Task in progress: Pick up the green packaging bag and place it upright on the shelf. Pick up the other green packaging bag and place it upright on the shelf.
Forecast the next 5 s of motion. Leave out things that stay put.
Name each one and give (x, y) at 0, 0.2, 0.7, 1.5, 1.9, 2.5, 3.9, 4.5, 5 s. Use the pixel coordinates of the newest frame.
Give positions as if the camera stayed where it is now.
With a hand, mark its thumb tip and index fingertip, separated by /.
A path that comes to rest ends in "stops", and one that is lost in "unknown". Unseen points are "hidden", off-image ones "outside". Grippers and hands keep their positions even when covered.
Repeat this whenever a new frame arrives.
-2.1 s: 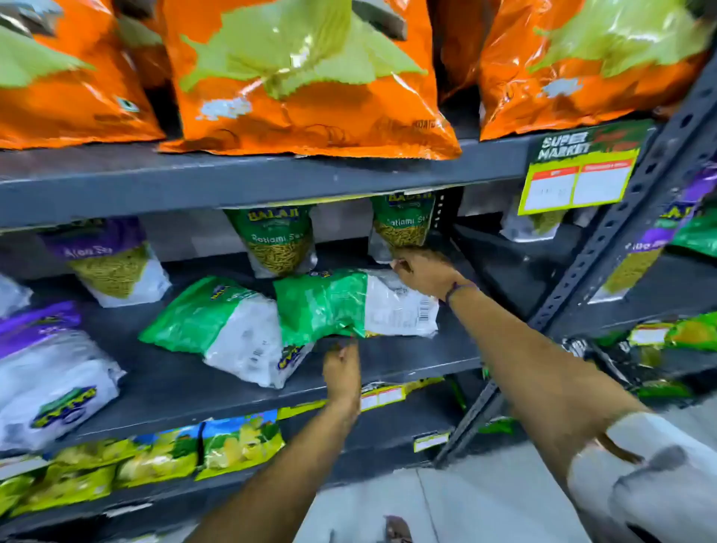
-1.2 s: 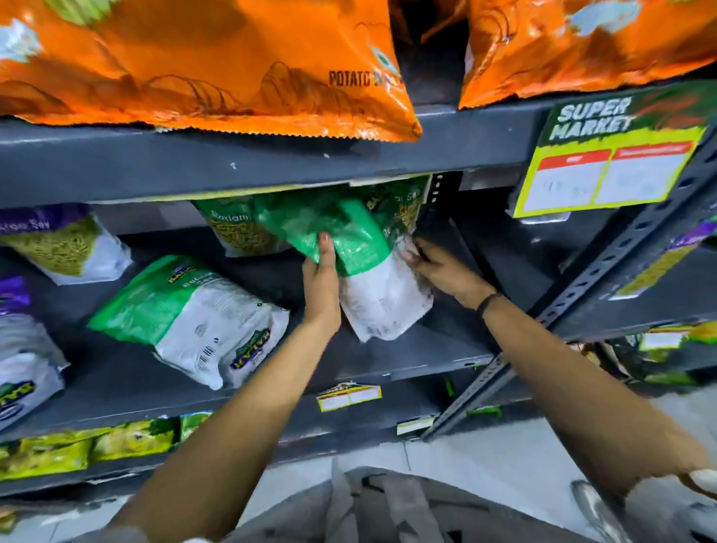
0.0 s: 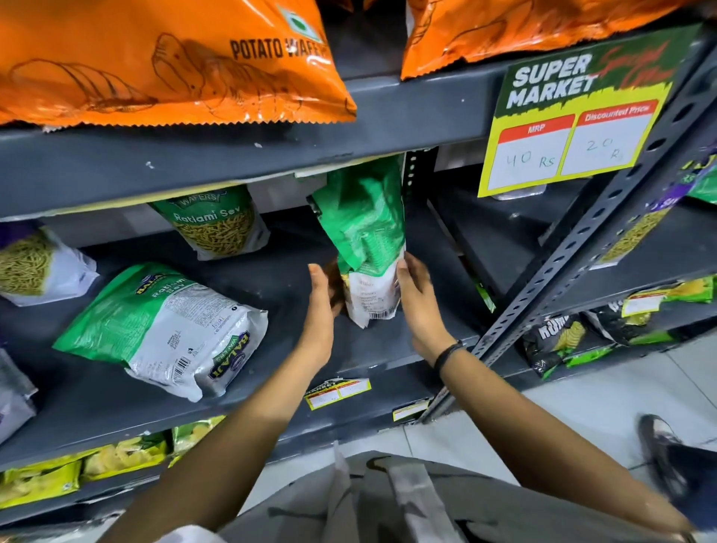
green Balaji Ratlami Sev bag: (367, 241) (368, 242) (384, 233) (388, 228) (390, 236) (408, 236) stops
green Balaji Ratlami Sev bag: (166, 330) (166, 330) (166, 330) (166, 330) (166, 330) (166, 330) (97, 286) (109, 287) (141, 293)
left hand: (311, 264)/(349, 258) (323, 222)/(352, 227) (343, 239)/(365, 238) (340, 254)/(355, 260) (346, 269)/(353, 273) (179, 314)/(182, 298) (6, 328)/(45, 309) (76, 326)/(125, 312) (93, 291)/(123, 303)
right hand: (398, 264)/(399, 255) (407, 284)/(412, 272) (409, 263)/(397, 263) (421, 269)/(412, 264) (429, 273)/(423, 267) (288, 306)/(280, 316) (160, 337)/(181, 302) (164, 323)/(189, 312) (204, 340)/(227, 328)

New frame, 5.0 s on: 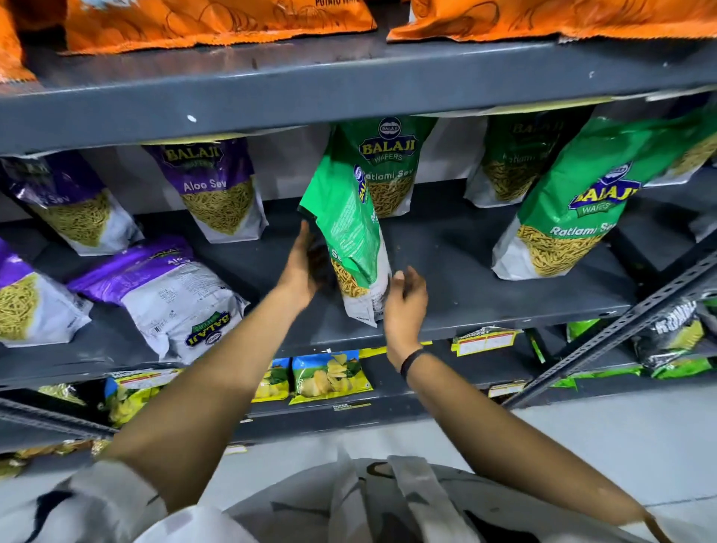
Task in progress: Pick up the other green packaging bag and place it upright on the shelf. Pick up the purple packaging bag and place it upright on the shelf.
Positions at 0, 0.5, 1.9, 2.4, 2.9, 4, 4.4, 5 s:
green Balaji Ratlami Sev bag: (350, 230) (354, 227) (410, 224) (422, 223) stops
purple Balaji Aloo Sev bag: (168, 299) (168, 299) (168, 299) (168, 299) (202, 290) (209, 239) (202, 235) (216, 253)
left hand: (312, 225)/(332, 237) (335, 204)/(368, 221) (357, 251)/(363, 251) (225, 272)/(238, 262) (128, 296)/(143, 313) (151, 299)/(159, 270) (124, 264)/(146, 272) (104, 300)/(179, 293)
right hand: (395, 275)/(403, 270) (381, 286)/(395, 273) (460, 252)/(453, 253) (329, 294)/(324, 307) (191, 280)/(201, 286) (201, 311)/(221, 259) (202, 298)/(247, 258) (229, 264)/(232, 262)

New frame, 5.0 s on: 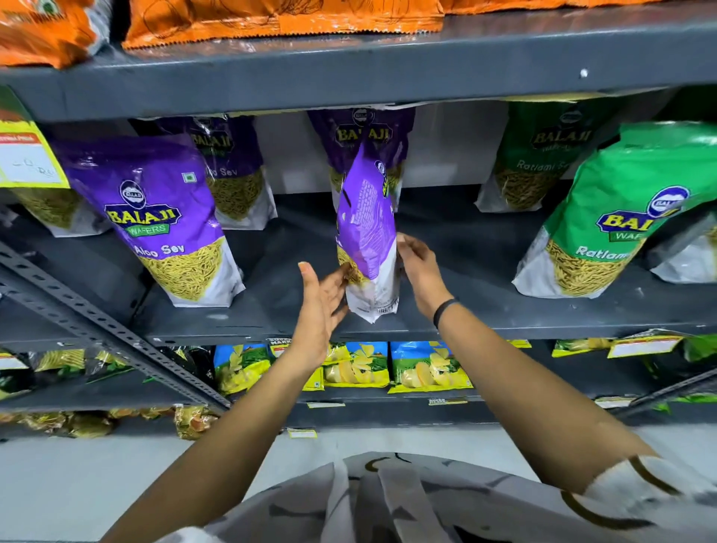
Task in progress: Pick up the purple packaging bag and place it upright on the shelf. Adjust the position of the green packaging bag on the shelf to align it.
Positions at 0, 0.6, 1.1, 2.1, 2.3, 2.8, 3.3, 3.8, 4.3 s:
green Balaji Ratlami Sev bag: (614, 215) (614, 215) (614, 215) (614, 215) (614, 215) (614, 215) (605, 211) (576, 203) (598, 216)
purple Balaji Aloo Sev bag: (367, 233) (369, 224) (369, 212) (360, 221) (356, 220) (350, 222) stops
left hand: (303, 266)/(352, 266) (324, 218)/(363, 226) (336, 269)/(320, 258) (359, 308)/(328, 268) (354, 313)/(325, 285) (470, 324)/(458, 285) (556, 306)/(510, 244) (539, 293)/(500, 248) (556, 307)/(513, 260)
right hand: (397, 242)/(391, 242) (395, 272)/(393, 268) (423, 244)/(420, 242) (377, 308)/(399, 276) (385, 308)/(405, 271) (489, 301)/(495, 286) (595, 303)/(615, 261) (552, 289)/(575, 252) (569, 306)/(589, 265)

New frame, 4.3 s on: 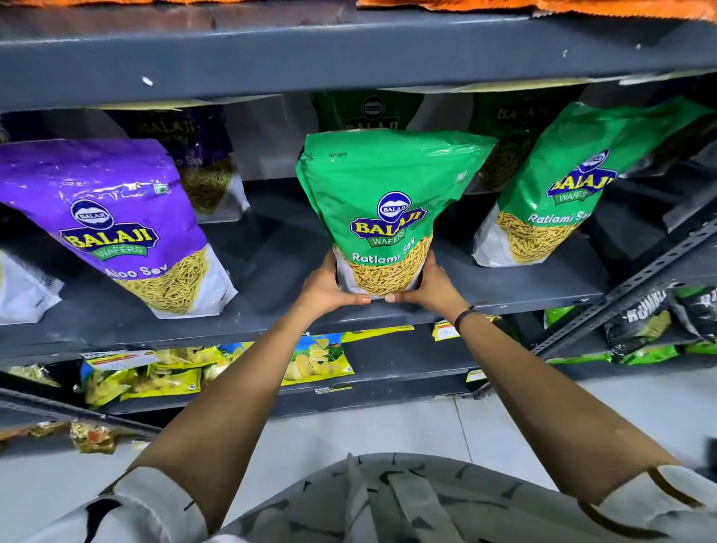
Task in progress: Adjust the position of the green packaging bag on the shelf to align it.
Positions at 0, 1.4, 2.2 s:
green Balaji Ratlami Sev bag: (562, 188) (540, 187) (566, 205)
green Balaji Ratlami Sev bag: (387, 210) (348, 217) (348, 217)
left hand: (372, 299)/(345, 252) (504, 270)/(468, 216) (530, 280)/(492, 231)
right hand: (384, 297)/(413, 255) (518, 262)/(547, 222) (542, 275)/(565, 234)

